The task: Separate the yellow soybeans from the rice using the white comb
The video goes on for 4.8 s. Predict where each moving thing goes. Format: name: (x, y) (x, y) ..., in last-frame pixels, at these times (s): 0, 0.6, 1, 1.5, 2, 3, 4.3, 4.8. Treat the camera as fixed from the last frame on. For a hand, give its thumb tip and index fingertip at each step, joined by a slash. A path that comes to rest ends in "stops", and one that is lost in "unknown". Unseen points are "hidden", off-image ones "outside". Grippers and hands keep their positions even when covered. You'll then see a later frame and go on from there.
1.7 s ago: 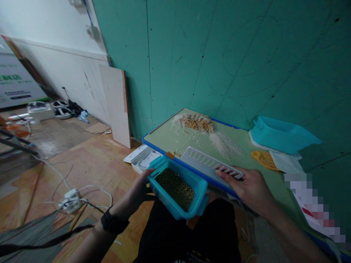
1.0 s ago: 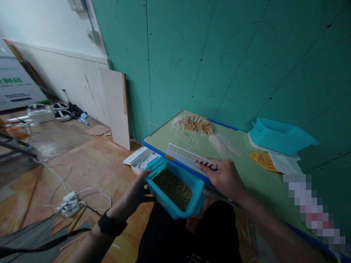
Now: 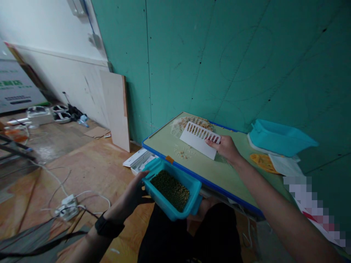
white slotted plastic comb: (200, 140) (201, 133) (197, 134) (192, 135) (188, 137) (187, 142) (191, 149) (190, 151)
right hand: (204, 141)/(206, 142) (205, 135)/(208, 139) (202, 136)/(204, 138) (196, 137)/(197, 136) (192, 141)/(194, 139) (191, 145)/(192, 143) (196, 153)/(196, 150) (196, 154)/(196, 152)

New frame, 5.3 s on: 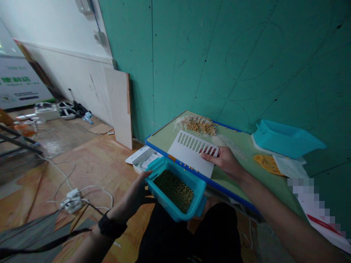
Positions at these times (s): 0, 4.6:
white slotted plastic comb: (194, 153) (200, 163)
right hand: (199, 156)/(198, 155) (221, 178)/(205, 167)

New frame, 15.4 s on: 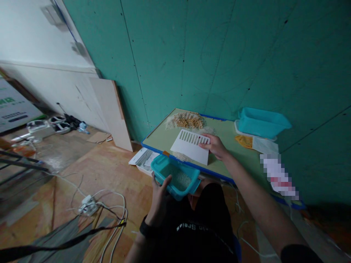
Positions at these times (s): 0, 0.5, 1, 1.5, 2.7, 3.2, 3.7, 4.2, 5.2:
white slotted plastic comb: (191, 145) (193, 138) (192, 136) (193, 136) (183, 148) (208, 134) (232, 145) (205, 136) (213, 140)
right hand: (198, 146)/(199, 138) (199, 138)/(200, 131) (198, 134)/(200, 128) (198, 136)/(200, 130) (189, 146)/(190, 140) (216, 135)/(218, 129) (241, 145)/(241, 140) (213, 136)/(213, 130) (219, 138)/(222, 134)

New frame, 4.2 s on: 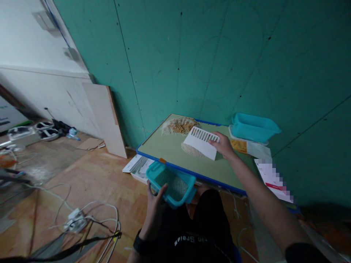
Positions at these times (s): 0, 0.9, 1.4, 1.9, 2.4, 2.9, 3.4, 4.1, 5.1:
white slotted plastic comb: (201, 142) (209, 145) (212, 158) (201, 166) (205, 148) (192, 158) (190, 138) (177, 151) (201, 161)
teal container for rice: (171, 184) (176, 188) (178, 188) (179, 187) (172, 184) (171, 184) (169, 183) (167, 181) (173, 185)
right hand: (208, 141)/(208, 136) (215, 144)/(217, 139) (219, 157)/(221, 151) (208, 162)/(209, 156) (211, 147)/(213, 142) (197, 156)/(200, 150) (195, 136)/(198, 132) (183, 148)/(184, 141) (207, 158)/(209, 152)

